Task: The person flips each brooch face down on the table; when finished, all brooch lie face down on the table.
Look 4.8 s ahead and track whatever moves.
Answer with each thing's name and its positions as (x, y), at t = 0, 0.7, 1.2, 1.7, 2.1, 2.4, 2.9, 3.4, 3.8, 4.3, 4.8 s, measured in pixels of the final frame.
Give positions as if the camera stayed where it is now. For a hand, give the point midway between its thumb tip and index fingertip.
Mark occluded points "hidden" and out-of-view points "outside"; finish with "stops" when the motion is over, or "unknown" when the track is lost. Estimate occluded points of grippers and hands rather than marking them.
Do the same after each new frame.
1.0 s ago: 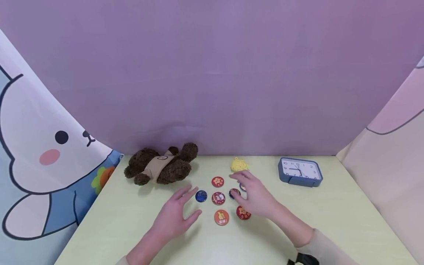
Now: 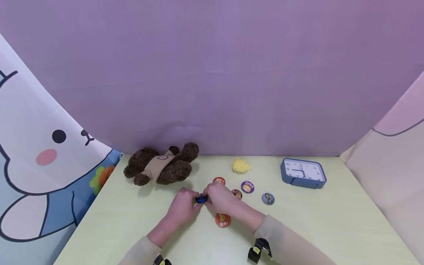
left hand: (200, 202) (198, 199) (212, 184) (216, 184) (217, 180) (216, 181) (216, 179) (216, 176) (215, 174) (217, 181) (216, 181)
right hand: (204, 202) (209, 192) (222, 181) (220, 185) (221, 183) (221, 183) (222, 179) (222, 177) (222, 176) (222, 179) (219, 182)

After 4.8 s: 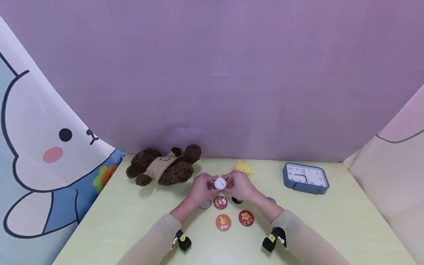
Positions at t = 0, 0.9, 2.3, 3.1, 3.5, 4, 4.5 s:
dark red and white cartoon brooch: (221, 202) (221, 202) (220, 202) (222, 190) (220, 183) (223, 180) (224, 184)
left hand: (217, 184) (216, 186) (216, 204) (218, 190) (217, 182) (218, 180) (220, 185)
right hand: (221, 184) (219, 186) (222, 203) (222, 193) (222, 188) (226, 181) (226, 181)

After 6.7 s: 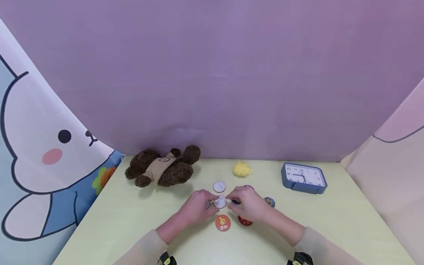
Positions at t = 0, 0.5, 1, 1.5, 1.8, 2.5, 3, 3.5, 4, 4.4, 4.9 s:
orange thumbs-up brooch: (223, 223) (223, 223) (222, 223) (223, 211) (224, 200) (224, 198) (224, 200) (223, 210) (222, 217) (221, 219) (222, 221)
left hand: (218, 205) (216, 220) (218, 225) (219, 207) (222, 199) (222, 199) (222, 201) (222, 212) (221, 220) (221, 224) (222, 214)
right hand: (226, 204) (225, 225) (226, 227) (224, 215) (226, 207) (226, 199) (226, 202) (226, 211) (222, 219) (221, 221) (230, 209)

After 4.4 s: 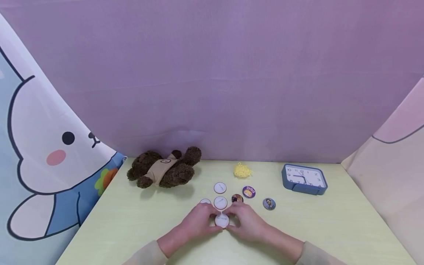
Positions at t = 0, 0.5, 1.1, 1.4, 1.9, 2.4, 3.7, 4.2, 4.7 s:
dark portrait brooch: (237, 199) (237, 199) (237, 199) (237, 200) (238, 198) (239, 188) (239, 197) (237, 201) (237, 203)
left hand: (221, 224) (223, 215) (233, 199) (234, 202) (235, 199) (238, 189) (237, 199) (235, 203) (239, 195)
right hand: (222, 222) (231, 210) (242, 200) (240, 203) (240, 202) (242, 192) (240, 200) (239, 203) (250, 193)

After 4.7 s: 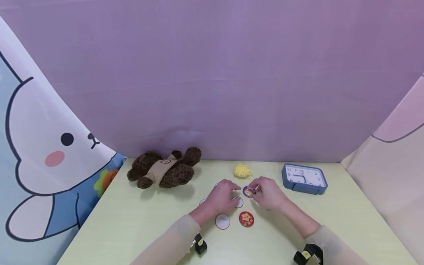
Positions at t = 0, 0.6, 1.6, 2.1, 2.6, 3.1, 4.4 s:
purple and yellow brooch: (248, 191) (249, 192) (249, 182) (249, 178) (252, 178) (252, 181) (248, 190)
left hand: (239, 195) (247, 193) (244, 180) (244, 176) (248, 180) (249, 182) (246, 192)
right hand: (250, 193) (251, 195) (252, 184) (252, 181) (254, 175) (252, 183) (249, 192)

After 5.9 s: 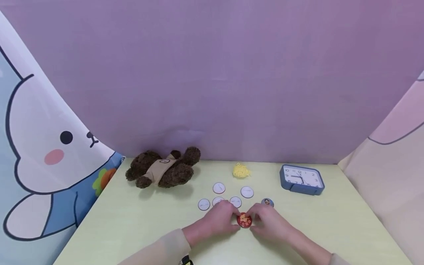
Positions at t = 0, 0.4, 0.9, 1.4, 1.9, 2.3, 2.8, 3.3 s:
large red star brooch: (244, 220) (245, 217) (247, 202) (246, 199) (245, 202) (244, 209) (244, 217) (245, 220)
left hand: (240, 223) (242, 220) (243, 199) (243, 200) (242, 205) (242, 213) (243, 221) (242, 223)
right hand: (247, 223) (247, 220) (250, 201) (249, 197) (246, 205) (246, 212) (245, 220) (245, 222)

